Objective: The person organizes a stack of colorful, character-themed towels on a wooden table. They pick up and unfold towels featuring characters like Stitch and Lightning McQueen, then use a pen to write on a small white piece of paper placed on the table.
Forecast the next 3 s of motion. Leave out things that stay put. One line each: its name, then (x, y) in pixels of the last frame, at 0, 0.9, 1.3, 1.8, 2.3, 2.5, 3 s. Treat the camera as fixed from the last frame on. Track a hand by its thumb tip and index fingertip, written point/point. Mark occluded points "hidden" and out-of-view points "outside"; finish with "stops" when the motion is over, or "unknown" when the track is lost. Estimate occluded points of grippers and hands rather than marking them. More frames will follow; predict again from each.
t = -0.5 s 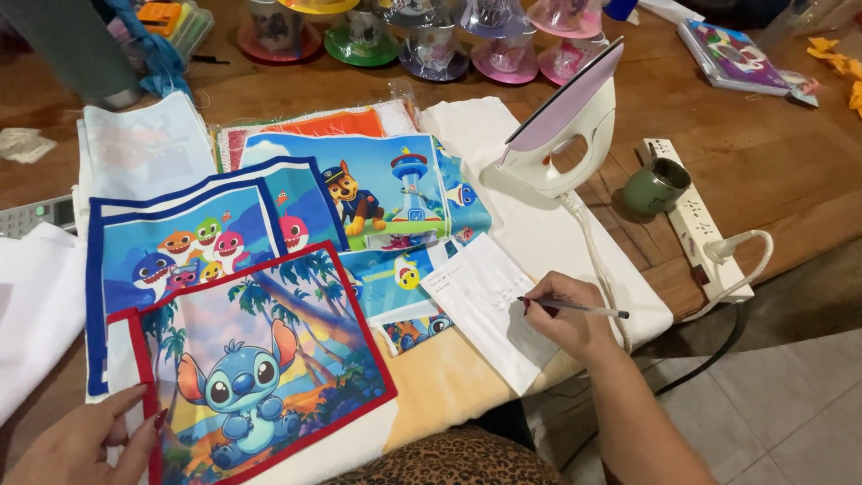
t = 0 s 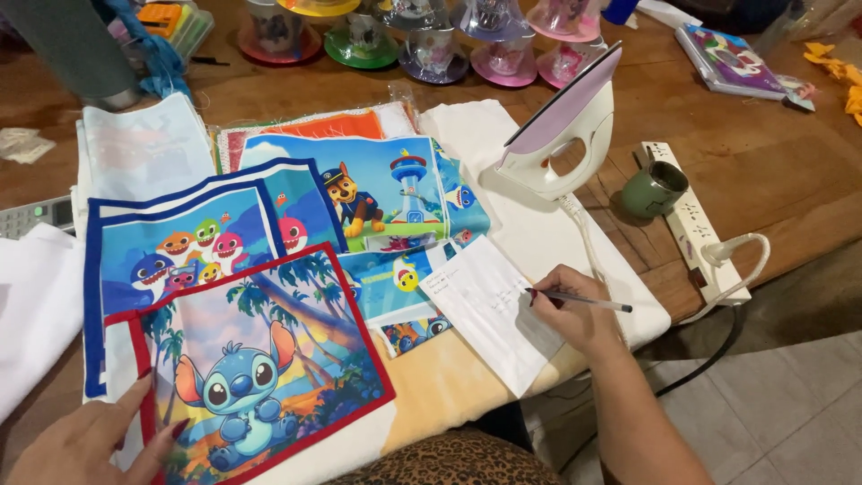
left hand: (185, 434)/(147, 379) (181, 437)/(147, 379) (177, 436)/(148, 374) (183, 445)/(163, 378) stops
right hand: (540, 299)/(537, 298) (535, 301)/(533, 299) (536, 302)/(537, 299) (537, 299)/(535, 298) (537, 300)/(535, 299) (531, 306)/(530, 303) (526, 313)/(526, 311)

